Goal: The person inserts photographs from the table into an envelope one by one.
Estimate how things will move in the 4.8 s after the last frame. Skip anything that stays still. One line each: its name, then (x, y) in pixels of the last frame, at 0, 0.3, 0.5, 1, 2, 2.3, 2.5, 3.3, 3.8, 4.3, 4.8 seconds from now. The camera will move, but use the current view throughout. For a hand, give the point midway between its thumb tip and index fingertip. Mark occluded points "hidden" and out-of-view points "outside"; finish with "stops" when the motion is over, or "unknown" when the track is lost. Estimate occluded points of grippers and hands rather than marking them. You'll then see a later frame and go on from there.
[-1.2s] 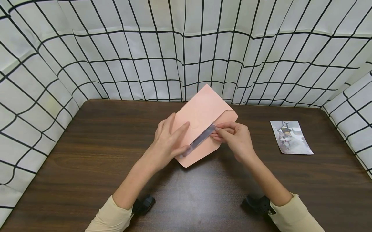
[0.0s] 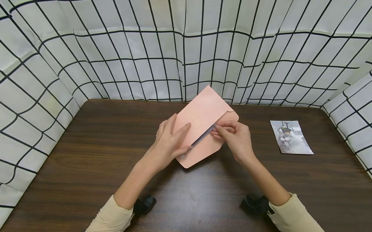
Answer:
pink envelope: (203, 125) (202, 124) (200, 124) (196, 122) (194, 124) (194, 126) (194, 127) (195, 129) stops
dark purple-toned photograph: (202, 137) (201, 136) (200, 135) (196, 133) (195, 134) (195, 135) (195, 136) (195, 137) stops
left hand: (183, 136) (181, 136) (180, 135) (176, 133) (174, 134) stops
right hand: (209, 126) (211, 125) (212, 124) (216, 119) (247, 106) (254, 104) (260, 104) (274, 107) (282, 110) (285, 113) (289, 117)

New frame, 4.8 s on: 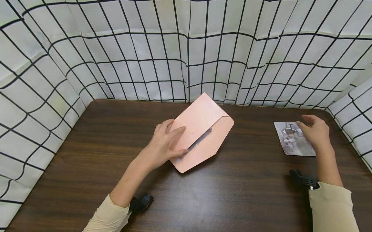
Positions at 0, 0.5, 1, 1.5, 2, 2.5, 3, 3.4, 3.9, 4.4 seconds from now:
light gray cat photograph: (294, 139) (294, 139) (295, 139) (293, 140) (292, 140) (291, 140) (289, 140) (287, 140) (284, 140) (279, 140)

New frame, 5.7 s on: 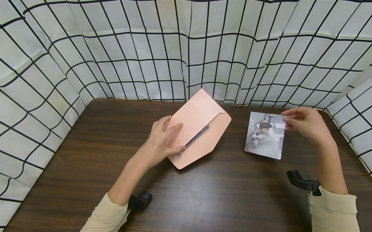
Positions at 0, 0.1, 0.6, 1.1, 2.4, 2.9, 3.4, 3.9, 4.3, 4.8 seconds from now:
light gray cat photograph: (266, 135) (264, 135) (258, 135) (254, 135) (242, 141) (238, 145) (234, 149) (231, 151) (228, 151) (223, 151)
right hand: (275, 118) (273, 118) (268, 119) (265, 118) (253, 122) (246, 124) (239, 126) (236, 128) (234, 129) (230, 129)

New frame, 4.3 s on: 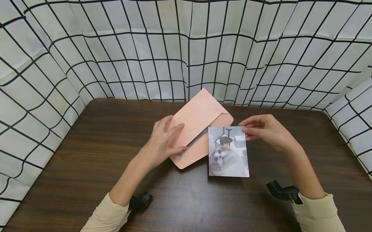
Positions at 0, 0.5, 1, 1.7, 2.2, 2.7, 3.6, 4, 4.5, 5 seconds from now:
light gray cat photograph: (228, 151) (223, 151) (216, 148) (211, 147) (209, 145) (206, 142) (204, 143) stops
right hand: (233, 129) (230, 129) (227, 130) (224, 130) (222, 130) (220, 129) (217, 131) (215, 131) (213, 131) (211, 132)

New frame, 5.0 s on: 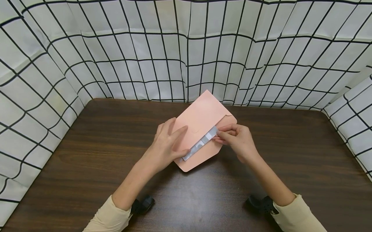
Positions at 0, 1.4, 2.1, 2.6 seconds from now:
pink envelope: (202, 129) (205, 135) (208, 149) (209, 155)
light gray cat photograph: (201, 144) (204, 144) (207, 157) (208, 162)
left hand: (180, 139) (183, 142) (189, 153) (191, 158)
right hand: (211, 132) (213, 127) (214, 139) (214, 145)

